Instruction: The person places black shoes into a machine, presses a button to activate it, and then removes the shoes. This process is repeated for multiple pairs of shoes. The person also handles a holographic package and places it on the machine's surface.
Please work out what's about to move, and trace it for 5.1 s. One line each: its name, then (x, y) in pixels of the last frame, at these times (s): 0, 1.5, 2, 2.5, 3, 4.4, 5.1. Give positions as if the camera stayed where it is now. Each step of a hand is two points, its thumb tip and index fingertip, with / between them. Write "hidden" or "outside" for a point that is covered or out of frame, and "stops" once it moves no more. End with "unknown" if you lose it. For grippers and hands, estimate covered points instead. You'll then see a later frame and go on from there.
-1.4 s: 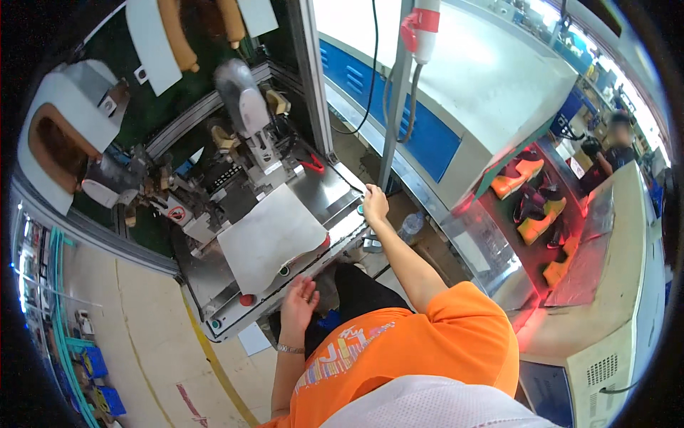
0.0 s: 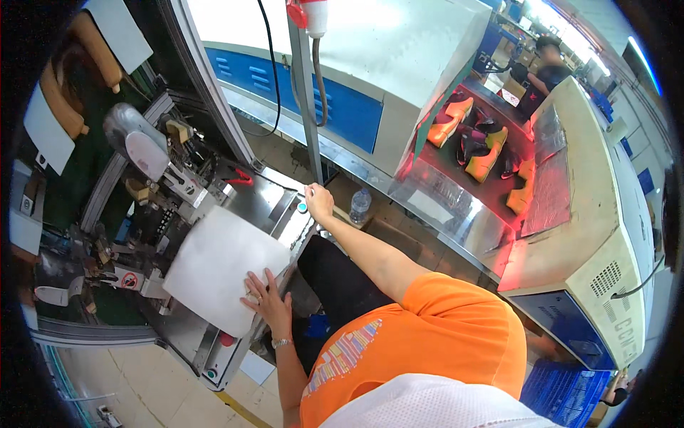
holographic package with white back: (226, 270) (233, 332) (239, 318) (228, 317) (216, 322) (206, 339) (206, 339)
black leather boot upper: (510, 163) (510, 163) (510, 163) (510, 163) (500, 185) (228, 384) (176, 256)
left hand: (286, 296)/(266, 271) (198, 344)/(185, 326) (202, 329)/(193, 313) (188, 324)/(185, 309) (178, 318)/(174, 308) (255, 286)/(276, 251) (162, 251)/(179, 215)
right hand: (307, 187)/(309, 190) (309, 184)/(311, 187) (308, 185)/(310, 187) (304, 188)/(305, 188) (481, 195)/(484, 188) (361, 249)/(335, 236) (224, 175)/(201, 173)

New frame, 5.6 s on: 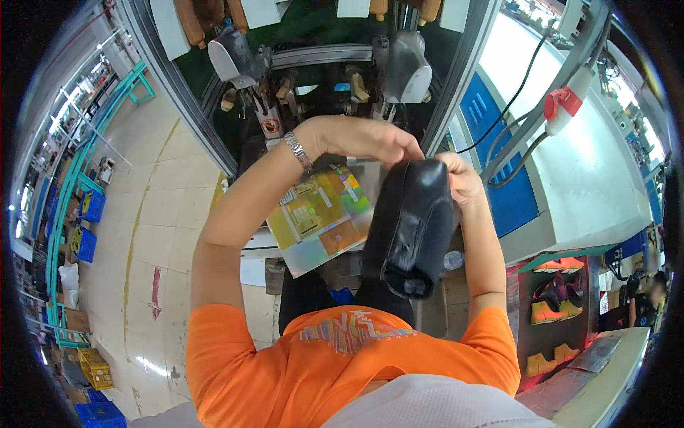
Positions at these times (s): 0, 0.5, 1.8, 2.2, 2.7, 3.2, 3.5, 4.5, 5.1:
black leather boot upper: (410, 225) (433, 231) (421, 77) (408, 67) (404, 72) (408, 68) (410, 68) (409, 67) (399, 43)
left hand: (401, 158)/(418, 163) (412, 197)/(406, 192) (390, 86)/(385, 70) (432, 158)/(440, 112) (415, 150)/(431, 119) (411, 148)/(428, 119) (405, 151)/(423, 122) (399, 195)/(407, 188) (403, 109)/(402, 100)
right hand: (453, 181)/(429, 178) (439, 187)/(438, 189) (427, 120)/(406, 114) (420, 137)/(395, 126) (410, 131)/(394, 123) (402, 123)/(391, 116) (399, 121)/(391, 115) (429, 220)/(447, 209) (435, 214)/(446, 211)

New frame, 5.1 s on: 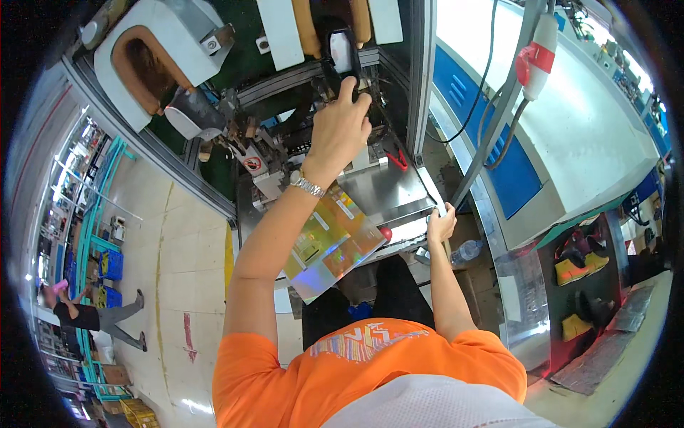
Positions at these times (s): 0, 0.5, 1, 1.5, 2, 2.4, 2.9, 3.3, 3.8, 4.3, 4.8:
holographic package with white back: (327, 242) (327, 242) (327, 242) (327, 236) (338, 235) (385, 230) (523, 196) (503, 171) stops
black leather boot upper: (340, 56) (342, 57) (381, 86) stops
left hand: (366, 120)/(361, 111) (365, 123)/(364, 113) (355, 180)/(350, 165) (293, 271)/(279, 262) (305, 263)/(290, 253) (319, 267)/(314, 252) (353, 265)/(354, 254) (351, 281)/(351, 268) (360, 274)/(361, 260) (367, 252)/(370, 241) (278, 272)/(269, 266)
right hand: (437, 210)/(448, 205) (439, 209)/(448, 206) (444, 207)/(451, 201) (358, 212)/(361, 203) (372, 218)/(377, 207) (437, 236)/(431, 224) (540, 193)/(542, 182) (518, 165)/(521, 148) (522, 180)/(531, 164) (474, 305)/(481, 294) (557, 297)/(560, 296)

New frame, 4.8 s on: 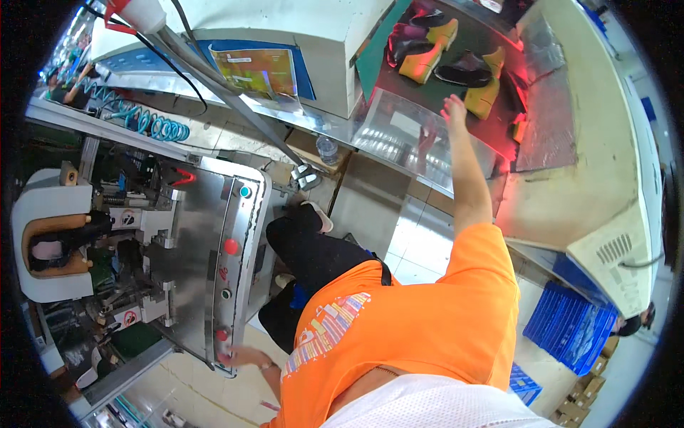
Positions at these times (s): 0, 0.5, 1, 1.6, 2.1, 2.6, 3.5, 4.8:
black leather boot upper: (464, 72) (464, 72) (466, 68) (202, 286) (185, 309) (176, 366) (86, 305) (79, 303)
left hand: (230, 342)/(222, 345) (233, 353)/(235, 349) (236, 341)/(240, 339) (213, 312)/(205, 282) (193, 353)/(157, 354) (140, 400)/(137, 384) (77, 351)/(74, 348) (119, 376)/(100, 371)
right hand: (446, 100)/(449, 94) (462, 60)/(452, 60) (510, 58)/(487, 50) (233, 281)/(225, 277) (137, 320)/(144, 316) (142, 388)/(139, 380) (62, 317)/(57, 309) (111, 300)/(115, 304)

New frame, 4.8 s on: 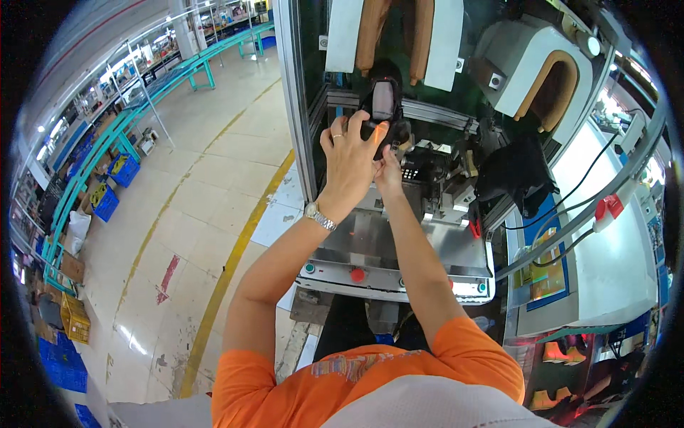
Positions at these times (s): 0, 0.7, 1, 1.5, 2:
left hand: (363, 150)/(382, 125) (374, 154)/(387, 134) (372, 156)/(386, 134) (367, 162)/(375, 137) (308, 267)/(291, 250)
right hand: (388, 146)/(379, 147) (387, 150)/(380, 150) (385, 151)/(381, 153) (401, 173)/(396, 170) (549, 245)/(550, 240)

